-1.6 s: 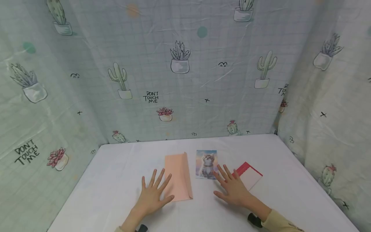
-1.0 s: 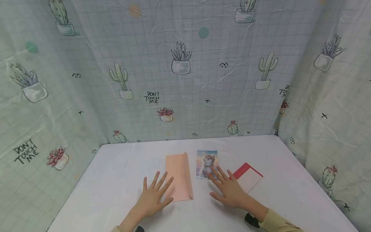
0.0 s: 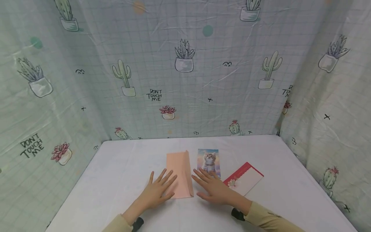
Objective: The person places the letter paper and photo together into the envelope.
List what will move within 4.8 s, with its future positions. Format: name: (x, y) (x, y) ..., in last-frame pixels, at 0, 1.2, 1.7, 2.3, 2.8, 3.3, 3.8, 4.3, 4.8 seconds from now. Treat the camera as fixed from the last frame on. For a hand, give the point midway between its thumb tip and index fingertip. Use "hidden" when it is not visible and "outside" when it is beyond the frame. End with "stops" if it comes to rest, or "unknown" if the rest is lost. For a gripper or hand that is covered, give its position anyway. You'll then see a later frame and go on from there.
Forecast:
right hand: (193, 186) (187, 189) (186, 191) (187, 190) (189, 191) stops

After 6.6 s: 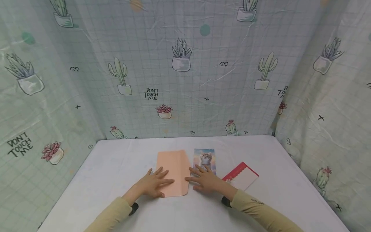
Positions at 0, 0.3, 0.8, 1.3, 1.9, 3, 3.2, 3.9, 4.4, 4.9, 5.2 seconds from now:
right hand: (188, 184) (188, 184) (192, 176) (200, 168) (212, 159) (215, 150) (214, 151) (212, 155) stops

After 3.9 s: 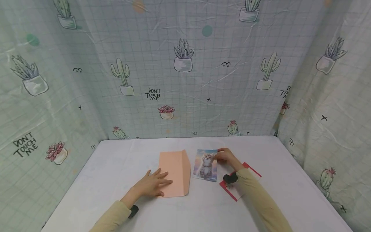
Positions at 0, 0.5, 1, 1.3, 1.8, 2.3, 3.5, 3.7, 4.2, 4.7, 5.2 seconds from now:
kitten photo: (206, 165) (206, 166) (206, 164) (206, 166) (209, 162) (208, 162) (196, 167) (193, 169) (190, 170) stops
right hand: (214, 155) (215, 157) (217, 157) (216, 157) (218, 157) (219, 155) (203, 156) (200, 157) (197, 159) (196, 160) (195, 157)

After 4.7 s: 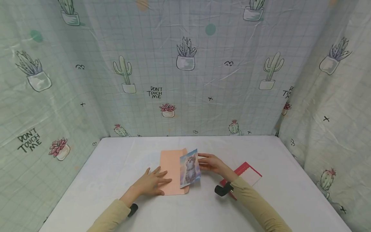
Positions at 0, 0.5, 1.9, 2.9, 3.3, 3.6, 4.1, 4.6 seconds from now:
kitten photo: (190, 168) (191, 167) (194, 148) (194, 149) (192, 156) (190, 164) (188, 167) (186, 164)
right hand: (197, 158) (196, 155) (203, 143) (203, 148) (201, 153) (198, 160) (194, 164) (191, 160)

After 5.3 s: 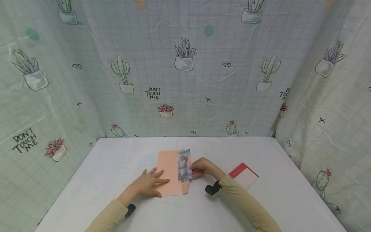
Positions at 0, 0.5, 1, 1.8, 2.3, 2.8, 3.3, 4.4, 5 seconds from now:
right hand: (189, 169) (189, 171) (188, 172) (186, 172) (187, 179) stops

